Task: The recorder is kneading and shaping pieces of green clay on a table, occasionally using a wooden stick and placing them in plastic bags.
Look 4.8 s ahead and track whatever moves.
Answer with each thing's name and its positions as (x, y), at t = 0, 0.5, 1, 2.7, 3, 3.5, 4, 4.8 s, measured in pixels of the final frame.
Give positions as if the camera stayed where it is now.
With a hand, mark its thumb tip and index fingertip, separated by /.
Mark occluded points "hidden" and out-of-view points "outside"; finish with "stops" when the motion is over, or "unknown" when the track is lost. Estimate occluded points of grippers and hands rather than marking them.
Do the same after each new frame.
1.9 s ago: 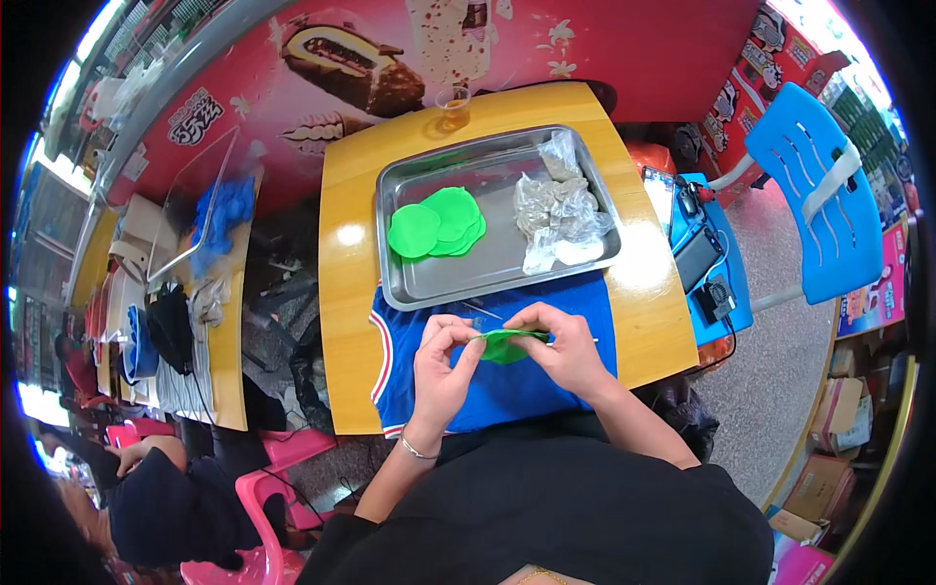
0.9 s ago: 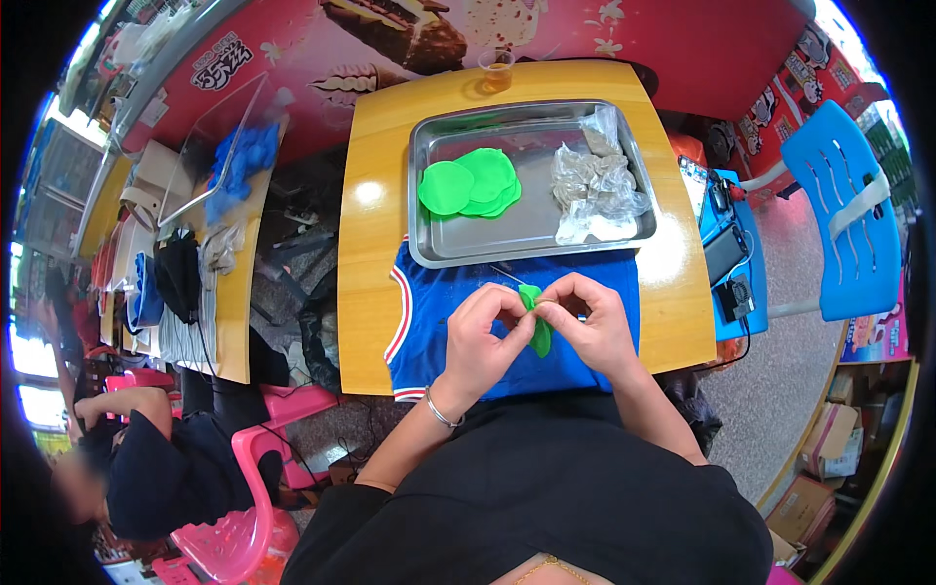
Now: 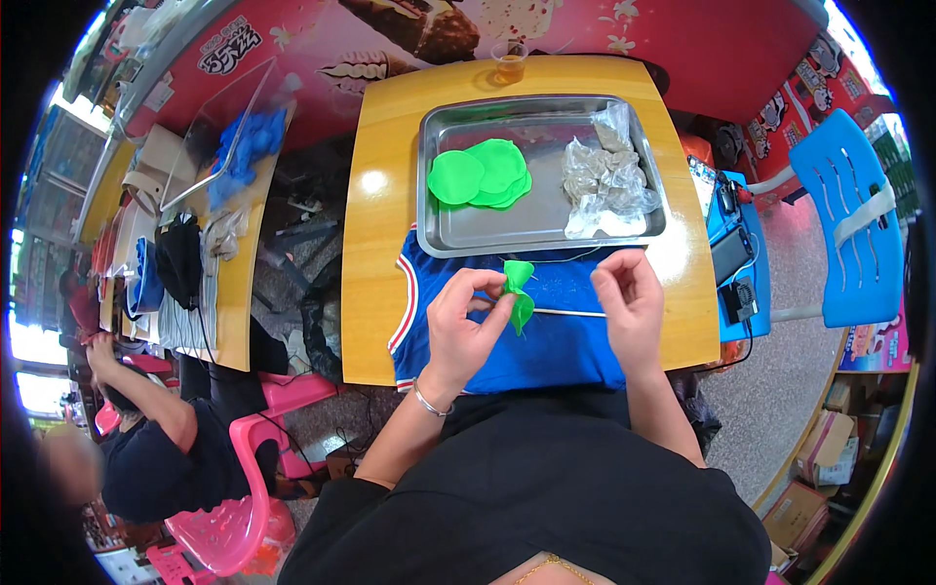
green fabric pouch: (518, 294) (509, 287) (518, 285) (531, 273) (537, 267) (539, 265) (533, 270) (546, 280)
left hand: (517, 292)/(507, 279) (506, 286)/(495, 270) (519, 289)/(502, 274) (534, 294)/(530, 284) (537, 292)/(534, 279) (546, 291)/(544, 283) (536, 291)/(527, 289) (553, 302)/(549, 301)
right hand: (598, 268)/(606, 267) (544, 314)/(556, 304) (548, 306)/(562, 274) (549, 291)/(555, 280) (558, 280)/(557, 274) (563, 281)/(567, 271) (555, 284)/(551, 279) (565, 287)/(569, 280)

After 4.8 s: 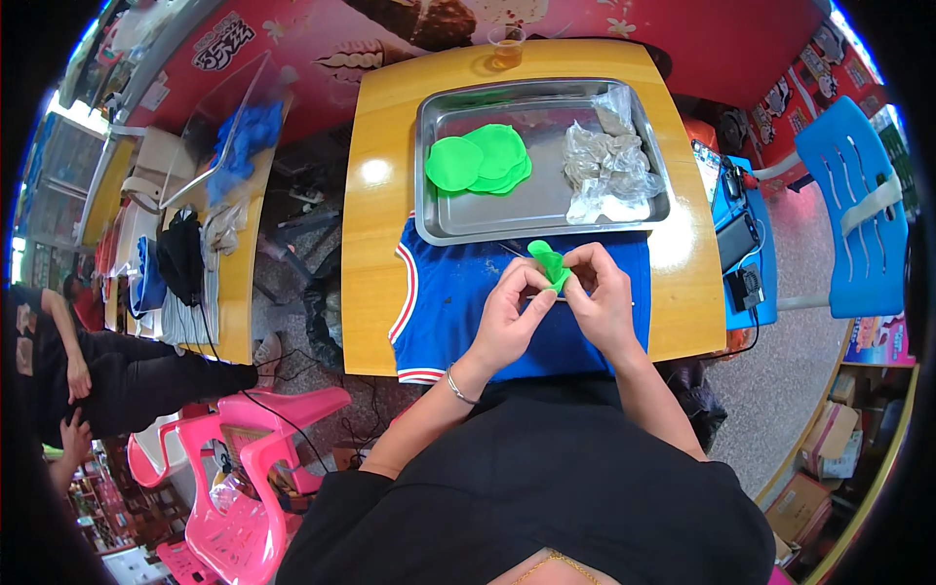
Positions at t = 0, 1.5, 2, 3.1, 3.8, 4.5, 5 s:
green fabric pouch: (548, 266) (540, 281) (543, 301) (551, 307) (549, 295) (544, 300) (541, 304)
left hand: (555, 290)/(551, 288) (529, 267)/(532, 270) (550, 303)/(548, 303) (534, 308)/(541, 316) (533, 282)/(544, 287) (519, 298)/(537, 305) (527, 294)/(545, 299)

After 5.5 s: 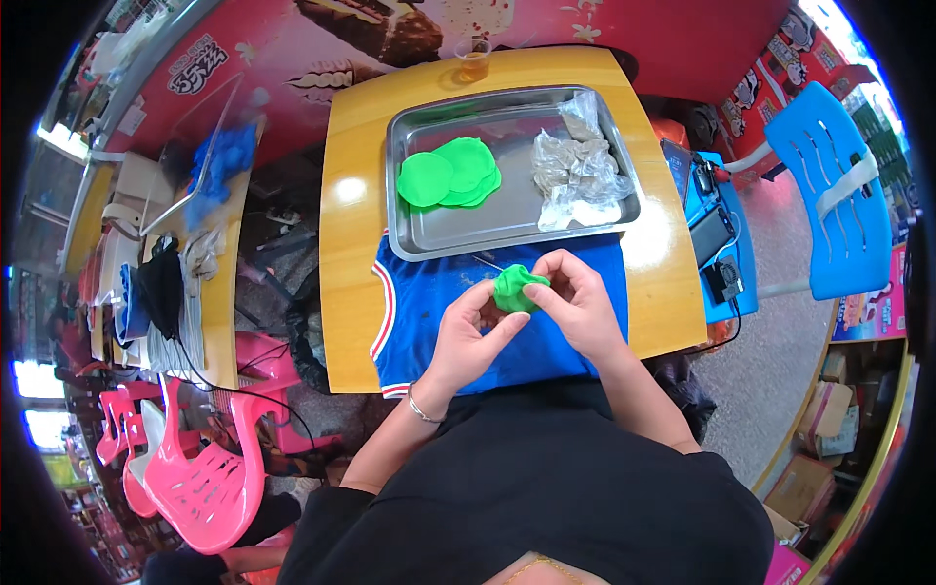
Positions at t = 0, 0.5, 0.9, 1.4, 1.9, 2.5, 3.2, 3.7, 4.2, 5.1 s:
green fabric pouch: (516, 288) (522, 303) (514, 305) (508, 297) (498, 325) (458, 323) (449, 318) (474, 326) (471, 313) (468, 310)
thin wooden stick: (535, 310) (535, 310) (535, 310) (535, 310) (535, 310) (512, 312) (482, 319) (494, 329) (497, 321) (496, 319)
left hand: (528, 309)/(523, 287) (517, 324)/(515, 320) (510, 315)/(500, 302) (496, 293)/(501, 286) (472, 282)/(478, 287) (436, 279)/(442, 296) (427, 282)/(436, 293) (467, 309)/(495, 297) (446, 296)/(475, 267) (444, 284)/(463, 267)
right hand: (532, 283)/(541, 274) (535, 267)/(545, 268) (533, 287)/(531, 265) (525, 301)/(530, 261) (518, 307)/(528, 315) (548, 291)/(551, 283) (543, 317)/(545, 311) (520, 324)/(523, 318) (530, 315)/(533, 309) (532, 316)/(533, 309)

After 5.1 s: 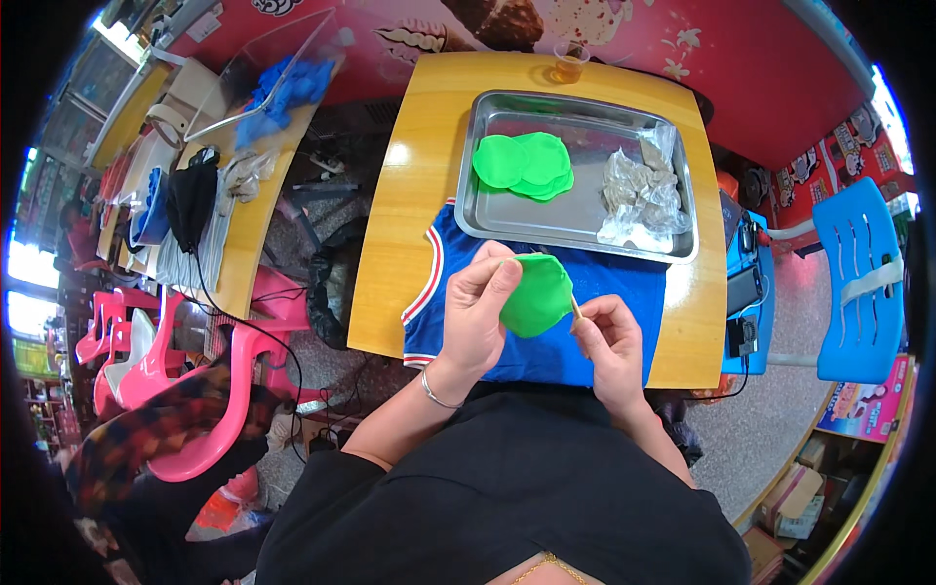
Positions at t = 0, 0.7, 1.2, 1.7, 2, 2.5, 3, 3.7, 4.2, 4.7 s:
green fabric pouch: (535, 294) (577, 290) (572, 288) (583, 300) (565, 291) (554, 289) (551, 290) (540, 300) (560, 307) (552, 306)
left hand: (520, 262)/(540, 251) (548, 295)/(535, 297) (554, 302)/(558, 270) (558, 293)/(562, 283) (549, 291)/(554, 280) (541, 288)/(541, 294) (540, 286)/(542, 282) (533, 282)/(534, 285) (556, 291)/(568, 270) (541, 282)/(553, 276)

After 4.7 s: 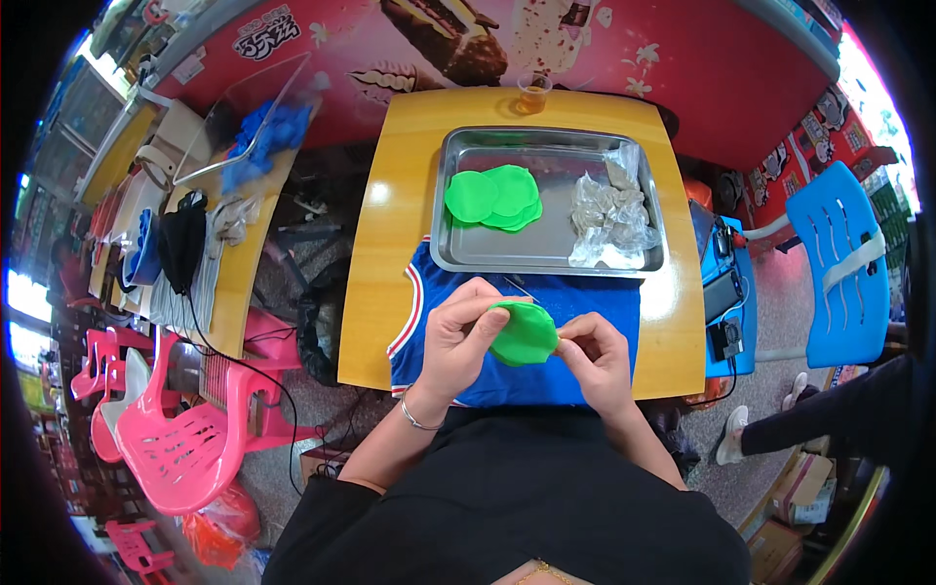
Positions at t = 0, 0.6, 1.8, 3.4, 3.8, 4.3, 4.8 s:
green fabric pouch: (522, 332) (527, 323) (489, 286) (526, 395) (523, 388) (516, 380) (507, 371)
thin wooden stick: hidden hidden (561, 297) (600, 338) stops
clear plastic bag of brownish filling: (627, 224) (627, 224) (627, 224) (568, 338) (543, 310) (554, 340) (561, 315)
left hand: (509, 310)/(521, 304) (508, 309)/(521, 300) (453, 267)/(479, 250) (573, 356)/(571, 321) (553, 326)/(554, 311) (551, 319)/(546, 295) (526, 305)/(541, 301)
right hand: (560, 339)/(563, 333) (560, 337)/(561, 333) (582, 324)/(584, 321) (573, 294)/(565, 285) (573, 304)/(556, 295) (572, 308)/(569, 297) (595, 291)/(600, 270)

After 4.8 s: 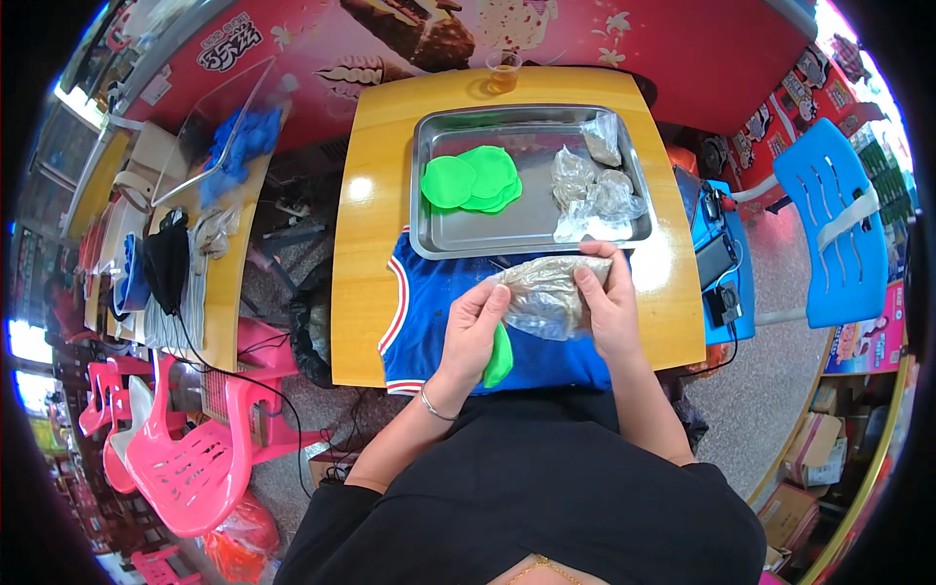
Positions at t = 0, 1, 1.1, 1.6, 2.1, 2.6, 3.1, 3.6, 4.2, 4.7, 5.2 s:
green fabric pouch: (499, 357) (509, 363) (512, 359) (504, 354) (521, 381) (516, 393) (512, 409) (489, 357) (499, 354) (508, 367) (506, 352)
clear plastic bag of brownish filling: (550, 294) (576, 316) (571, 274) (557, 283) (536, 311) (535, 336) (537, 365) (535, 307) (548, 289) (537, 296) (539, 291)
left hand: (512, 287)/(527, 281) (544, 308)/(542, 306) (545, 306)/(543, 304) (521, 275)/(531, 286) (556, 330)/(550, 304) (543, 344)/(544, 312) (526, 349)/(535, 324) (486, 271)/(503, 270) (504, 278)/(517, 279) (526, 298)/(538, 283) (502, 284)/(518, 271)
right hand: (582, 266)/(585, 244) (602, 266)/(602, 260) (595, 244)/(601, 239) (588, 232)/(595, 226) (548, 284)/(546, 265) (548, 310)/(555, 292) (544, 336)/(541, 322) (576, 271)/(565, 262) (565, 270)/(570, 254) (559, 265)/(565, 253) (589, 263)/(576, 254)

